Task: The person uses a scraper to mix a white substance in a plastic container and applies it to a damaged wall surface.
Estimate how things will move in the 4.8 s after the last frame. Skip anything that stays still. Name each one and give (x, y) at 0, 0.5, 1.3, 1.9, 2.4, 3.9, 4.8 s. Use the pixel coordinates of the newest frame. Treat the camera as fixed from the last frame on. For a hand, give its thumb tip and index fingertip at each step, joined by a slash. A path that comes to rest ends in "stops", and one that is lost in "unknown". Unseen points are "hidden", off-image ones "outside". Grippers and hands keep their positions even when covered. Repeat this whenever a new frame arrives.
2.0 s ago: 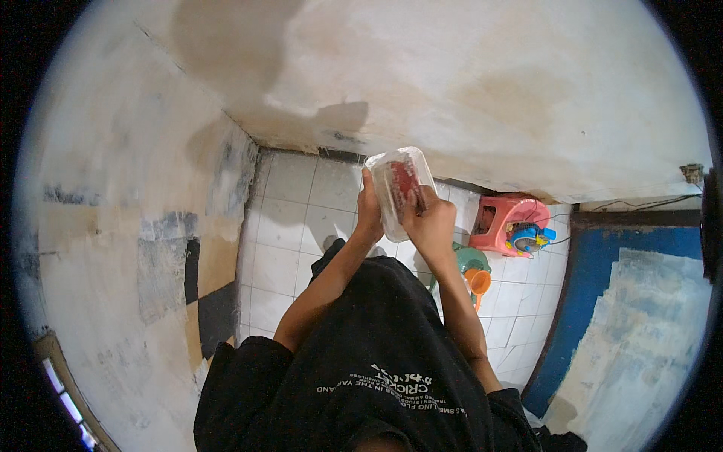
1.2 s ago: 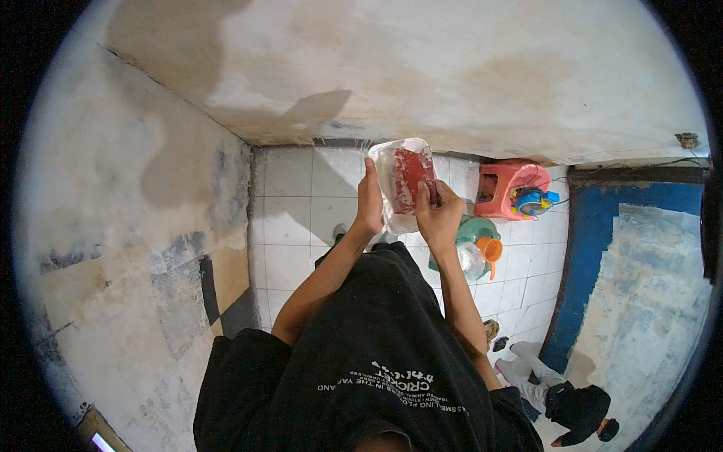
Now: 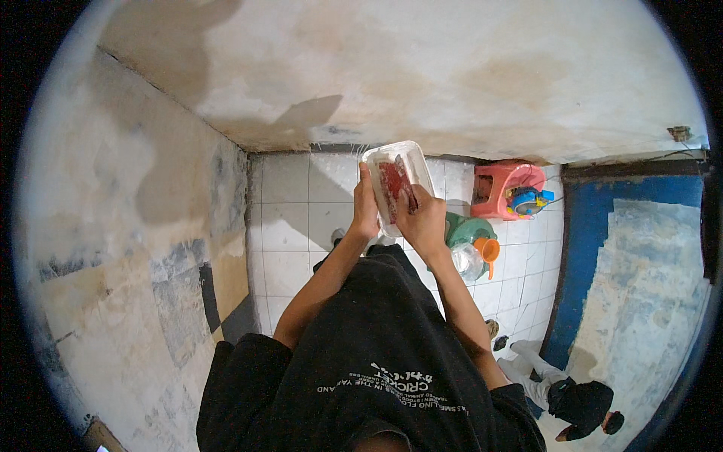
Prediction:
red plastic scraper: (395, 188) (398, 183) (405, 183) (395, 181) (388, 190) (392, 194) (425, 190)
left hand: (359, 166)/(391, 168) (356, 164)/(390, 164) (340, 172)/(383, 160) (356, 179)/(383, 161) (356, 176)/(385, 162) (362, 175)/(391, 163) (371, 186)/(395, 172)
right hand: (405, 194)/(409, 196) (406, 189)/(410, 193) (414, 189)/(421, 189) (394, 178)/(408, 175) (397, 184)/(406, 180) (406, 193)/(415, 191) (425, 185)/(423, 167)

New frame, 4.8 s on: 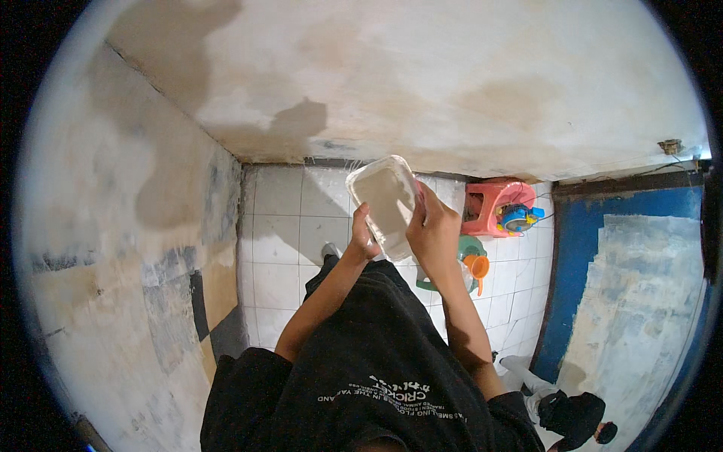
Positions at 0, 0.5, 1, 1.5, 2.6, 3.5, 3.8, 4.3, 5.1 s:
red plastic scraper: (418, 207) (401, 211) (394, 200) (385, 194) (385, 202) (378, 213) (397, 195) (385, 205) (374, 208)
left hand: (365, 202)/(389, 188) (368, 201)/(391, 189) (368, 201)/(388, 189) (365, 202)/(385, 189) (353, 197)/(376, 182) (356, 194)/(383, 184) (361, 193)/(387, 183) (352, 190)/(380, 178) (345, 196)/(371, 183)
right hand: (418, 202)/(417, 184) (404, 213)/(401, 192) (400, 207)/(397, 185) (387, 207)/(387, 181) (394, 216)/(389, 197) (393, 214)/(389, 192) (397, 195)/(399, 192) (392, 206)/(394, 203) (383, 209)/(389, 207)

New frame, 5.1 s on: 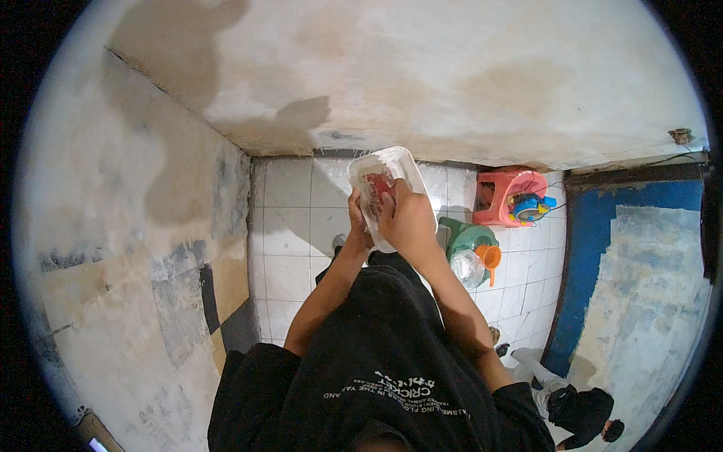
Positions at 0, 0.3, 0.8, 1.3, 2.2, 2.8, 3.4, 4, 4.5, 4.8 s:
red plastic scraper: (380, 195) (385, 192) (392, 194) (386, 193) (401, 185) (391, 189) (400, 186) (398, 184) (399, 187) (396, 191)
right hand: (388, 197)/(395, 195) (393, 192)/(400, 190) (400, 192)/(406, 189) (395, 195)/(401, 193) (404, 188)/(407, 182) (396, 192)/(399, 186) (407, 187)/(410, 183) (401, 188)/(403, 180) (402, 190)/(405, 185) (398, 194)/(401, 189)

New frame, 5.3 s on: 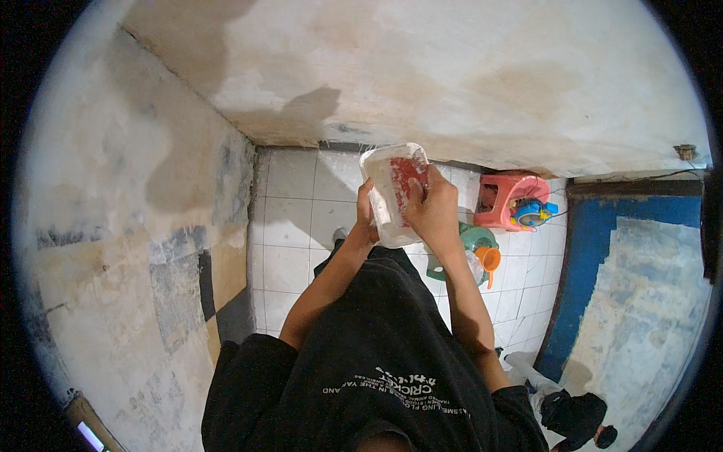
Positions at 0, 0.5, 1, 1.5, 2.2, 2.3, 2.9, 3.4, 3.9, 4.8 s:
white plastic container: (395, 194) (395, 193) (394, 192) (392, 192) (404, 184) (407, 186) (420, 183) (409, 185) (408, 190) (410, 196)
red plastic scraper: (408, 184) (403, 184) (406, 182) (398, 183) (413, 182) (412, 182) (439, 186) (442, 187) (417, 190) (432, 186)
left hand: (370, 177)/(397, 165) (370, 174)/(398, 164) (367, 175)/(397, 162) (362, 173)/(392, 163) (378, 164)/(411, 156) (382, 166)/(412, 158) (408, 194)/(406, 152) (389, 169)/(417, 166) (384, 175)/(414, 168) (387, 187)/(398, 170)
right hand: (410, 183)/(413, 179) (406, 186)/(408, 182) (404, 182)/(408, 178) (404, 182)/(407, 177) (421, 182)/(425, 177) (419, 184)/(424, 179) (446, 189)/(450, 188) (448, 189)/(450, 188) (423, 191)/(428, 191) (436, 188)/(441, 186)

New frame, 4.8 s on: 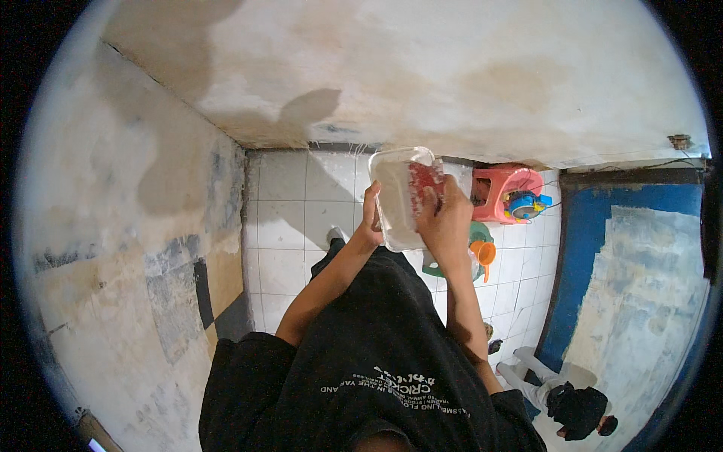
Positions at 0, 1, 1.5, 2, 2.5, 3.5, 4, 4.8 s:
red plastic scraper: (425, 189) (405, 193) (403, 190) stops
left hand: (380, 190)/(391, 172) (374, 180)/(405, 171) (372, 181)/(402, 168) (370, 179)/(400, 167) (371, 177)/(399, 167) (366, 175)/(399, 165) stops
right hand: (429, 190)/(434, 188) (411, 195)/(415, 187) stops

